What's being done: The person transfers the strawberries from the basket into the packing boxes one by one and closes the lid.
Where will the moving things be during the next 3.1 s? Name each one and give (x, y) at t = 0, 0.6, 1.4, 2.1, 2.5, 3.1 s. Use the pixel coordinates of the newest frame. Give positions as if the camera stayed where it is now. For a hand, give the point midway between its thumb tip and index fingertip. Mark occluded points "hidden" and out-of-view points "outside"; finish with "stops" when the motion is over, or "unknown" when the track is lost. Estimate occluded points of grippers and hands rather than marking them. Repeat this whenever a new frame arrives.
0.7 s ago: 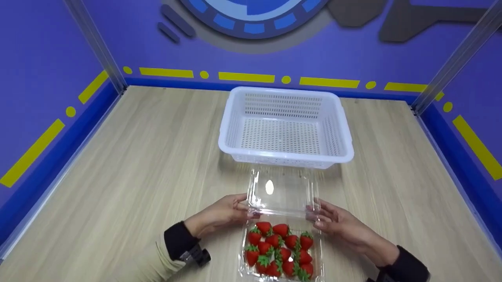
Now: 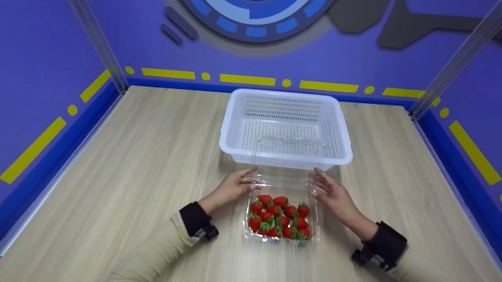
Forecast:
clear plastic clamshell box of strawberries: (281, 211) (282, 206) (284, 204) (287, 201) (286, 201) hidden
left hand: (258, 181) (249, 184) (260, 228) (272, 210) (272, 213) unknown
right hand: (316, 184) (322, 185) (324, 196) (322, 194) (324, 220) unknown

